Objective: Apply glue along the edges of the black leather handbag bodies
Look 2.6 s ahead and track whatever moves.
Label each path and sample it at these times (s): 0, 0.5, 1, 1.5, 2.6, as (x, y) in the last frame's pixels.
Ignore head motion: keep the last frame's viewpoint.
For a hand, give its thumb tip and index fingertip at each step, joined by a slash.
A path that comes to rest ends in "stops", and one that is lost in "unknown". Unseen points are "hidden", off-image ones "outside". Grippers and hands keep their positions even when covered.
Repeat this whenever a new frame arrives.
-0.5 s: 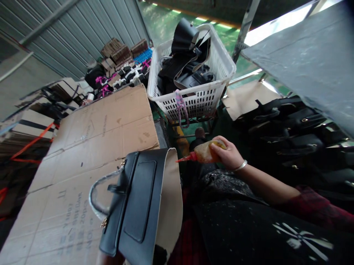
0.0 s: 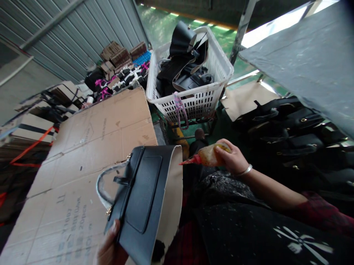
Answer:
black leather handbag: (144, 199) (145, 168) (149, 166) stops
glue bottle with red nozzle: (210, 155) (214, 142) (210, 145) (207, 161) (206, 166)
left hand: (110, 221)/(116, 212) (124, 186)/(127, 182) (126, 182)/(128, 174) (125, 183)/(126, 176) (128, 181)/(131, 175)
right hand: (214, 147)/(217, 148) (218, 134)/(222, 136) (212, 139)/(217, 140) (210, 153)/(214, 153) (208, 157)/(212, 159)

